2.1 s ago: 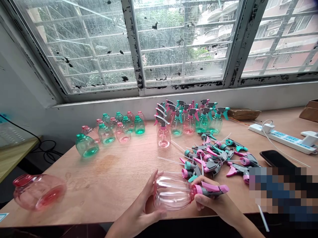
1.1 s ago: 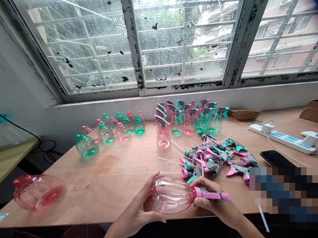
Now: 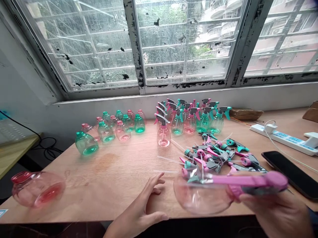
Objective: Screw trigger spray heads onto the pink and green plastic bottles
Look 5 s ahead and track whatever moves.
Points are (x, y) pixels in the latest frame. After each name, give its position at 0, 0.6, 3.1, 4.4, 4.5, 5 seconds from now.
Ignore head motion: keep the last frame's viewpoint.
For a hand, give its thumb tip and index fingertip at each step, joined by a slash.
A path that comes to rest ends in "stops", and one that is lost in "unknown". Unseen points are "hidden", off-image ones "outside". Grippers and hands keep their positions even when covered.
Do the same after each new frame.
pink bottle with fitted spray head: (216, 191) (187, 133) (179, 132) stops
left hand: (165, 218)/(162, 175) (160, 209)/(169, 185) unknown
right hand: (233, 190)/(232, 181) (185, 124)/(192, 127) unknown

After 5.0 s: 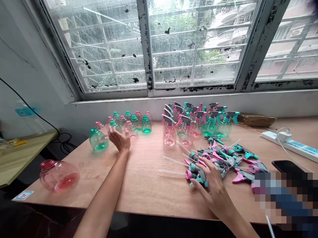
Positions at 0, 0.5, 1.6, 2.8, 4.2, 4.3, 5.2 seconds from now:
clear pink plastic bottle: (130, 131) (134, 133) (149, 165) (152, 170) (169, 184) (169, 188) (170, 187)
pink and grey trigger spray head: hidden hidden (212, 166) (222, 199) (205, 196) stops
left hand: (126, 129)/(120, 125) (137, 133)/(133, 128) (153, 173)/(145, 158) (151, 178)/(148, 160) (166, 204)/(156, 164) (167, 208)/(156, 164) (166, 202)/(158, 165)
right hand: (195, 178)/(195, 164) (198, 172)/(199, 161) (207, 170)/(204, 163) (220, 172)/(213, 183) (194, 187)/(191, 185) (193, 189)/(191, 186) (190, 190)/(191, 186)

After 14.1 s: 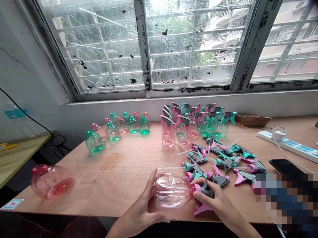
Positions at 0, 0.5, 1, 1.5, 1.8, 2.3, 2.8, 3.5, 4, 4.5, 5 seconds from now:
left hand: (167, 218)/(156, 169) (166, 211)/(157, 169) (166, 214)/(156, 170) (166, 212)/(158, 171) (166, 210)/(158, 170) (165, 206)/(158, 169) (167, 216)/(156, 169) (168, 203)/(161, 169) (167, 209)/(160, 169) (166, 208)/(159, 170) (166, 206)/(156, 168)
right hand: (193, 192)/(193, 189) (194, 189)/(194, 186) (194, 189)/(194, 184) (194, 188)/(193, 183) (194, 188)/(193, 182) (194, 188)/(193, 181) (193, 192)/(192, 191) (193, 194)/(193, 192) (194, 190)/(194, 189) stops

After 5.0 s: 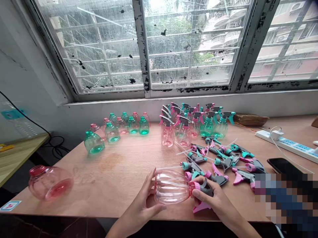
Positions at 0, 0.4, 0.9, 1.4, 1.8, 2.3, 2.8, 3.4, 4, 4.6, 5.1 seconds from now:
right hand: (192, 189)/(193, 188) (193, 189)/(193, 187) (192, 192)/(191, 188) (191, 195)/(190, 189) (191, 192)/(191, 187) (191, 194)/(190, 184) (191, 192)/(191, 185) (192, 192)/(191, 185) (192, 190)/(191, 181) (194, 190)/(193, 183) (193, 192)/(193, 187)

